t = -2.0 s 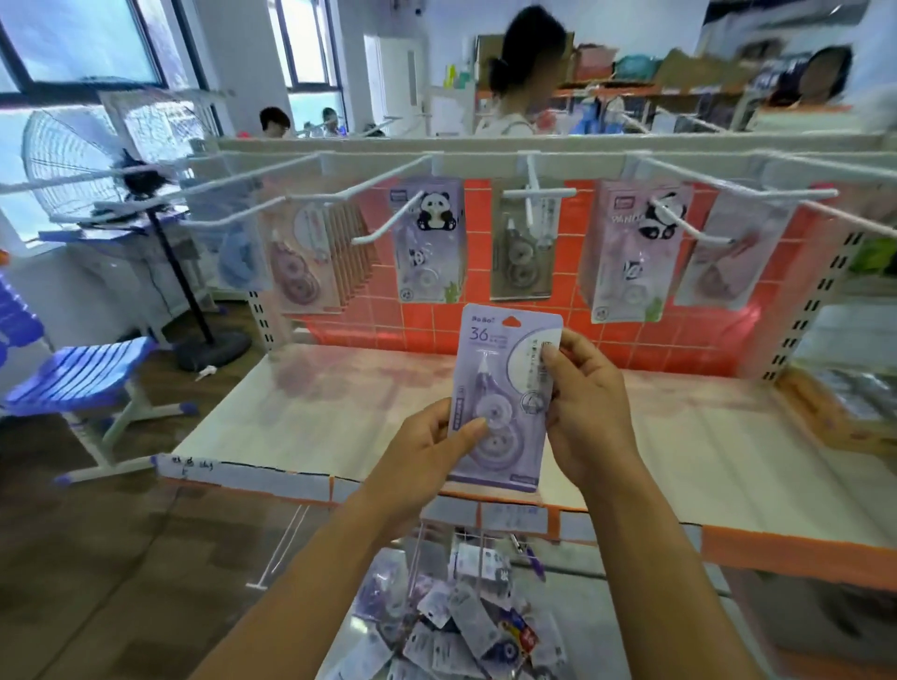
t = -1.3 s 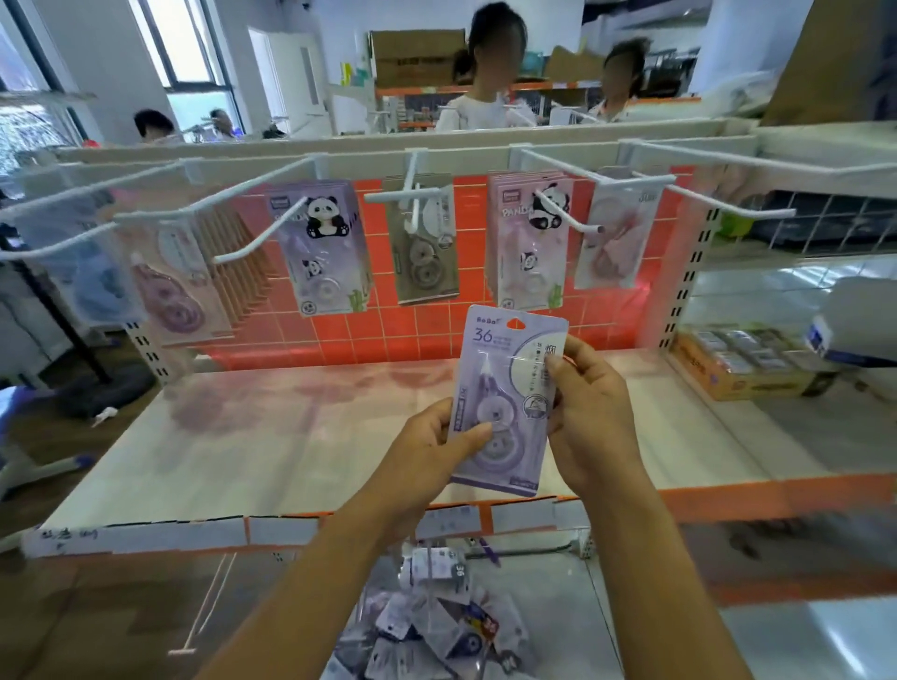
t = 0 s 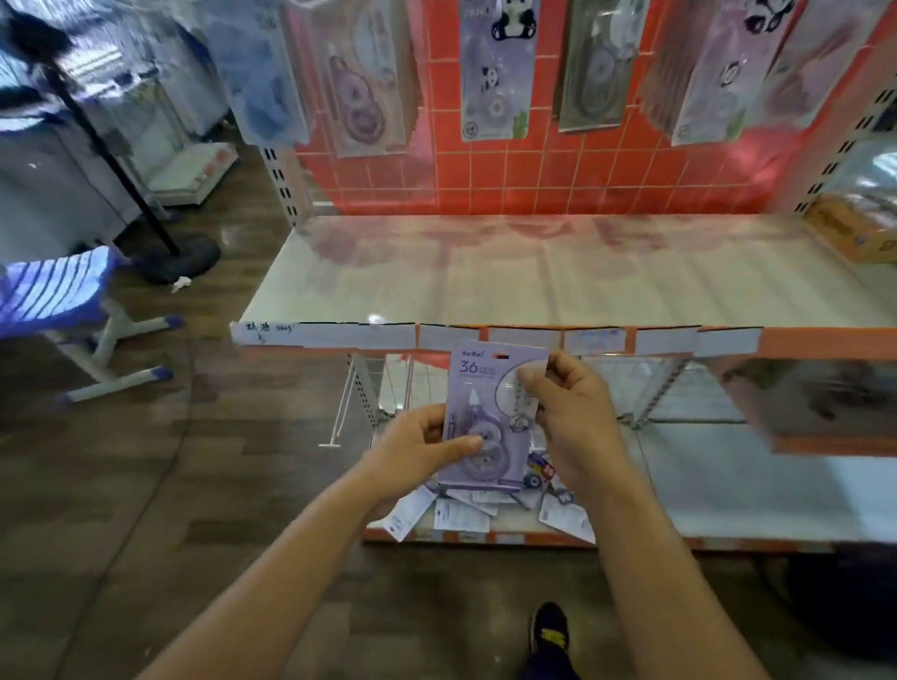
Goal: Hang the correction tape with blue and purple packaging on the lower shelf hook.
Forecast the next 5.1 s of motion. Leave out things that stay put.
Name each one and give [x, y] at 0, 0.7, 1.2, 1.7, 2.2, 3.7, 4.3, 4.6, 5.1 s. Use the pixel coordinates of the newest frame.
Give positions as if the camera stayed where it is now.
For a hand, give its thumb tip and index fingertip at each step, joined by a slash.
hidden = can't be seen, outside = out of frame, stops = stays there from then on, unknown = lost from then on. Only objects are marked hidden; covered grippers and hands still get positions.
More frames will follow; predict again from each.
purple correction tape pack: [491, 415] [486, 484] [434, 475] [407, 457] [414, 391] [417, 367] stops
gray correction tape pack: [408, 512] [408, 512] [408, 512] [408, 512] [408, 512] [416, 502] [430, 467] [434, 458] [456, 464]
left hand: [482, 439]/[486, 424] [479, 498]/[482, 488] [428, 489]/[431, 476] [402, 470]/[406, 453] [406, 402]/[410, 402] [422, 490]/[416, 507] [426, 490]/[429, 483] [432, 484]/[435, 473] [452, 487]/[455, 477]
right hand: [519, 369]/[508, 361] [488, 462]/[488, 462] [435, 457]/[438, 457] [406, 436]/[406, 435] [422, 383]/[428, 376] [418, 498]/[416, 499] [434, 460]/[431, 463] [442, 447]/[441, 451] [464, 438]/[460, 441]

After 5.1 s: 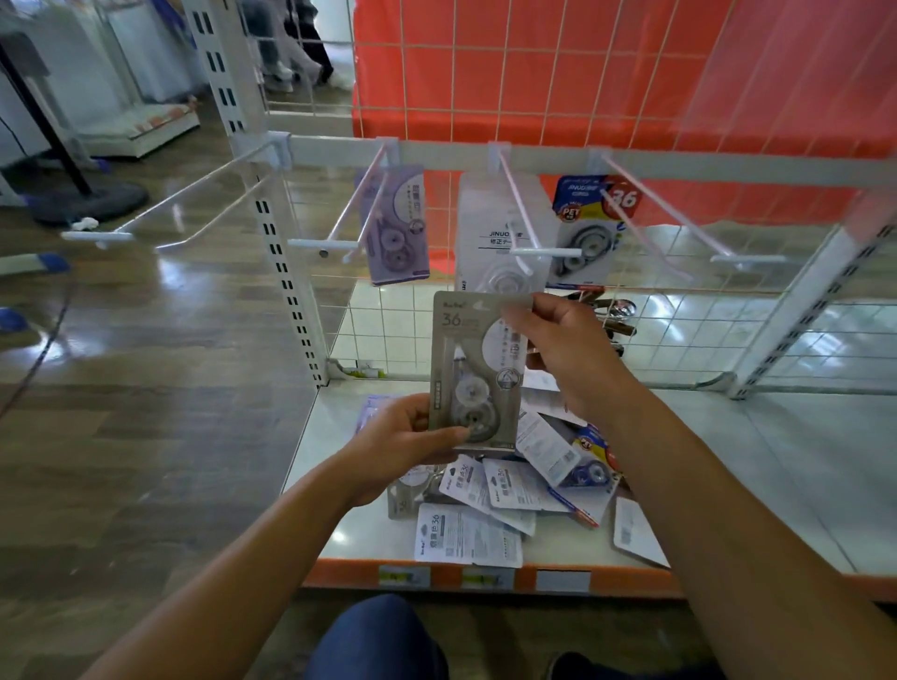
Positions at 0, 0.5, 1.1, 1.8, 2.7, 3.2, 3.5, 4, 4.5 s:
gray correction tape pack: [478, 370] [473, 371] [446, 368] hidden hidden hidden hidden hidden hidden
left hand: [464, 437]/[470, 418] [464, 440]/[467, 416] [426, 455]/[434, 421] unknown
right hand: [501, 304]/[492, 308] [495, 308]/[485, 309] [480, 320]/[467, 315] unknown

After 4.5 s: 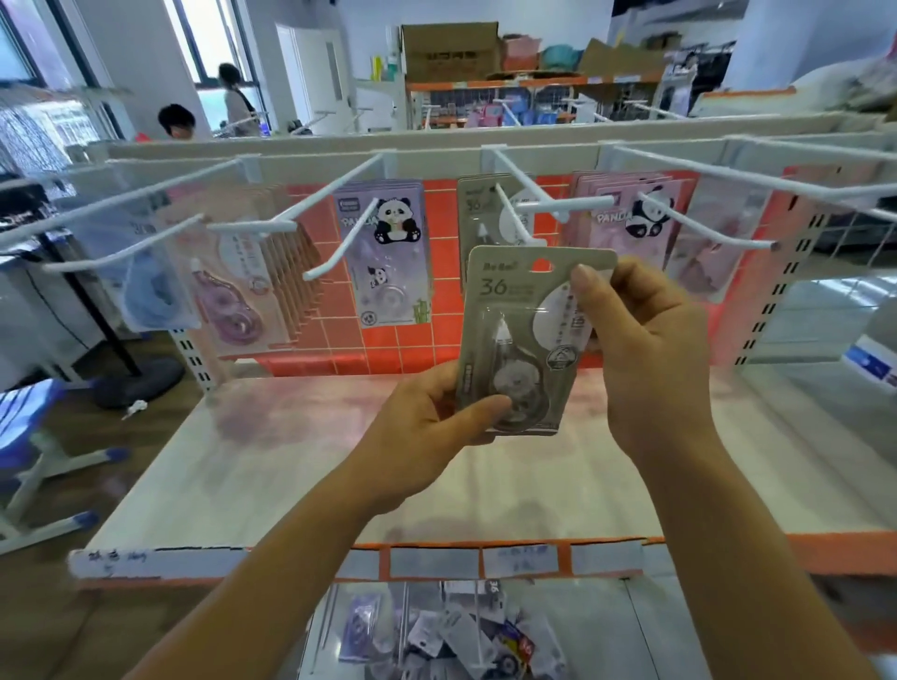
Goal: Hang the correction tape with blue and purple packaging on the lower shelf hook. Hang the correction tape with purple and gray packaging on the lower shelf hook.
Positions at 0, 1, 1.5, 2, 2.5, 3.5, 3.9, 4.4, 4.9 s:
gray correction tape pack: [527, 341] [498, 253] [492, 249] [499, 252] [499, 252] hidden hidden hidden hidden
purple correction tape pack: outside outside outside outside outside outside outside outside [503, 666]
left hand: [504, 399]/[517, 375] [492, 278]/[486, 306] [489, 309]/[484, 336] [476, 446]/[466, 431] [455, 589]/[460, 550] outside outside outside outside
right hand: [575, 267]/[562, 276] [526, 212]/[529, 224] [512, 261]/[526, 277] [500, 440]/[501, 431] [485, 577]/[478, 577] outside outside outside [517, 636]/[514, 623]

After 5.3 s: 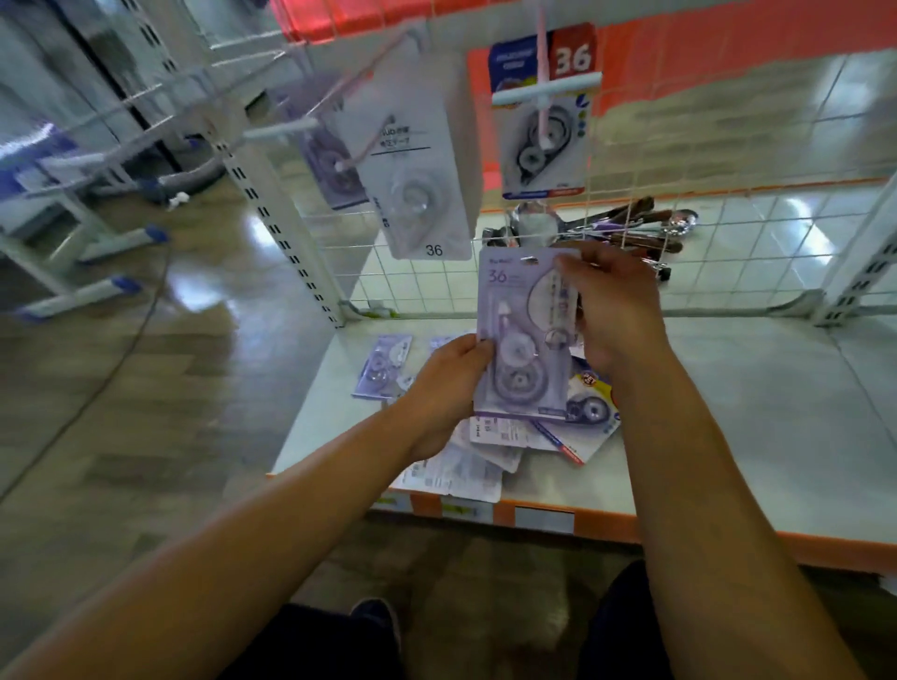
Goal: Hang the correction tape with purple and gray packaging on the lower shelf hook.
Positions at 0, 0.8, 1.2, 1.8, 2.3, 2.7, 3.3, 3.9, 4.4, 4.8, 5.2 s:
purple correction tape pack: [526, 334] [264, 287] [190, 266] [196, 244] [245, 229] [290, 175] [320, 143] [329, 142] stops
purple correction tape pack: [505, 423] [505, 423] [505, 423] [505, 423] [505, 423] [505, 423] [505, 423] [505, 423] [505, 423] [487, 418] [505, 374]
left hand: [490, 339]/[513, 345] [254, 269]/[296, 289] [163, 245]/[229, 266] [155, 223]/[225, 254] [217, 208]/[236, 219] [301, 208]/[267, 182] [356, 218]/[330, 152] [373, 319]/[371, 262] [434, 444]/[453, 396] [456, 444]/[464, 404] [504, 392]/[488, 372]
right hand: [555, 261]/[550, 251] [298, 205]/[273, 204] [191, 173]/[161, 180] [195, 169]/[180, 176] [236, 156]/[248, 165] [288, 113]/[296, 104] [321, 93]/[348, 76] [377, 267]/[387, 276] [488, 435]/[494, 403] [489, 423]/[485, 404] [522, 346]/[513, 358]

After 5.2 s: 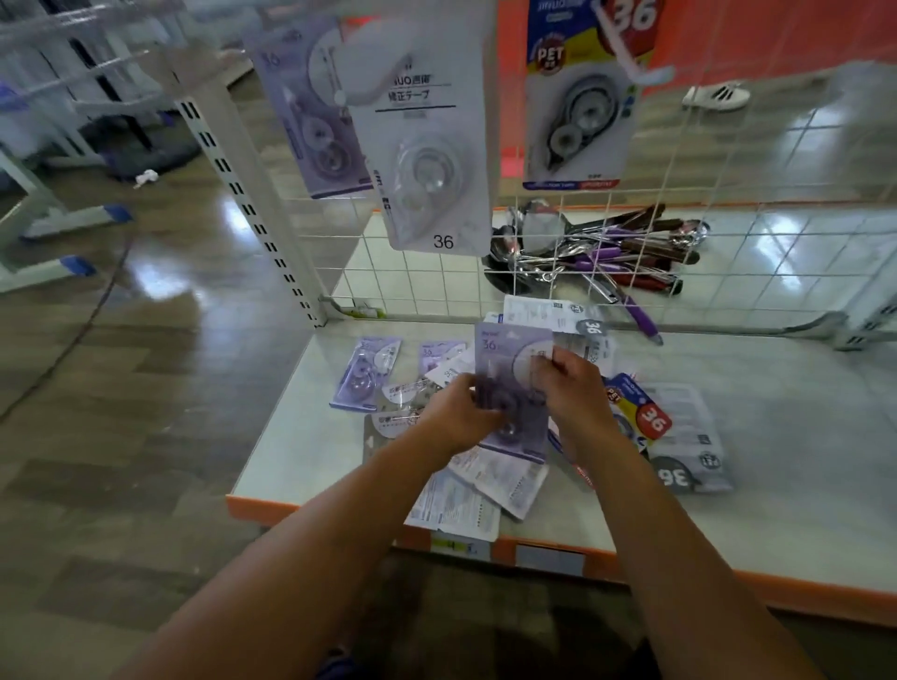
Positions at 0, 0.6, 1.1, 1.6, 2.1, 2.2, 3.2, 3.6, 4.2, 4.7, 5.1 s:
purple correction tape pack: [513, 391] [477, 371] [370, 364] [178, 287] [82, 214] [85, 215] [284, 108] [300, 102] stops
purple correction tape pack: [500, 477] [500, 477] [500, 477] [500, 477] [500, 477] [500, 477] [500, 477] [500, 477] [500, 477] [480, 444] [498, 424]
left hand: [513, 414]/[493, 388] [464, 404]/[464, 390] [361, 376]/[363, 378] [189, 265]/[215, 247] [93, 210]/[146, 179] [97, 206]/[151, 182] unknown
right hand: [537, 360]/[526, 374] [508, 324]/[488, 322] [419, 292]/[393, 293] [217, 191]/[199, 198] [135, 128]/[104, 124] [143, 128]/[102, 120] [310, 49]/[334, 61] [366, 217]/[383, 229] [444, 455]/[468, 422] [472, 432]/[470, 424] [518, 373]/[510, 374]

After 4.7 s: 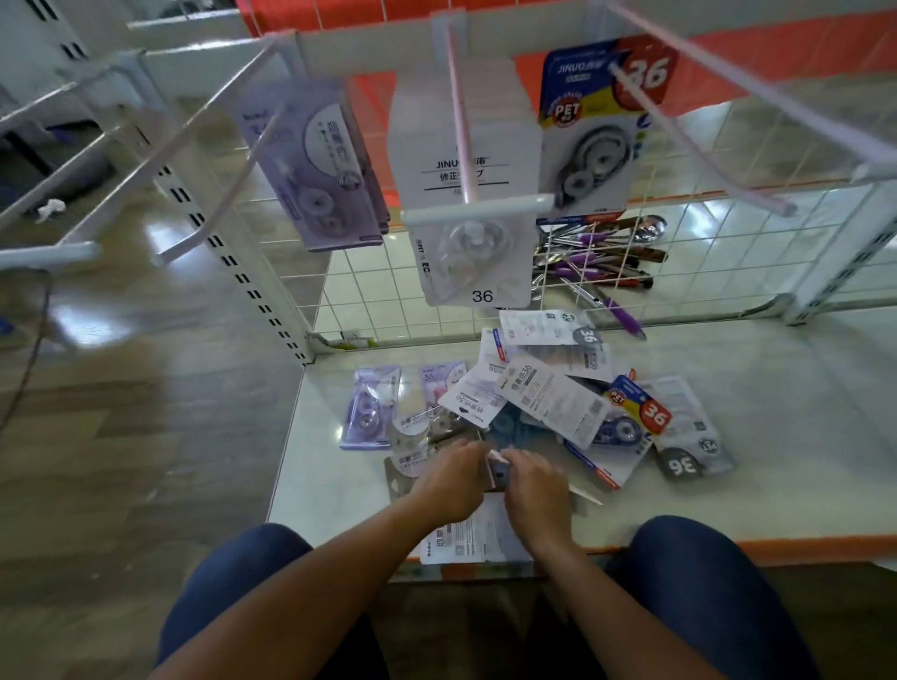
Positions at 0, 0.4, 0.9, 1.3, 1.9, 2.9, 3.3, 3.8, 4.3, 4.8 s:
purple correction tape pack: [505, 465] [529, 451] [560, 415] [547, 384] [388, 340] [279, 319] [326, 206] [333, 176] stops
purple correction tape pack: [469, 536] [469, 536] [469, 536] [469, 536] [469, 536] [469, 536] [469, 536] [469, 536] [469, 536] [494, 529]
left hand: [479, 472]/[494, 451] [514, 451]/[498, 375] [560, 428]/[547, 395] [537, 406]/[533, 367] [370, 374]/[367, 335] [256, 374]/[246, 325] [306, 241]/[302, 235] [345, 276]/[322, 273] [426, 522]/[432, 494] [434, 514]/[442, 493]
right hand: [503, 460]/[498, 451] [552, 405]/[542, 405] [602, 370]/[587, 374] [595, 335]/[585, 330] [392, 295]/[390, 321] [247, 255]/[239, 268] [304, 137]/[314, 151] [343, 217]/[370, 216] [435, 519]/[445, 472] [468, 542]/[472, 503]

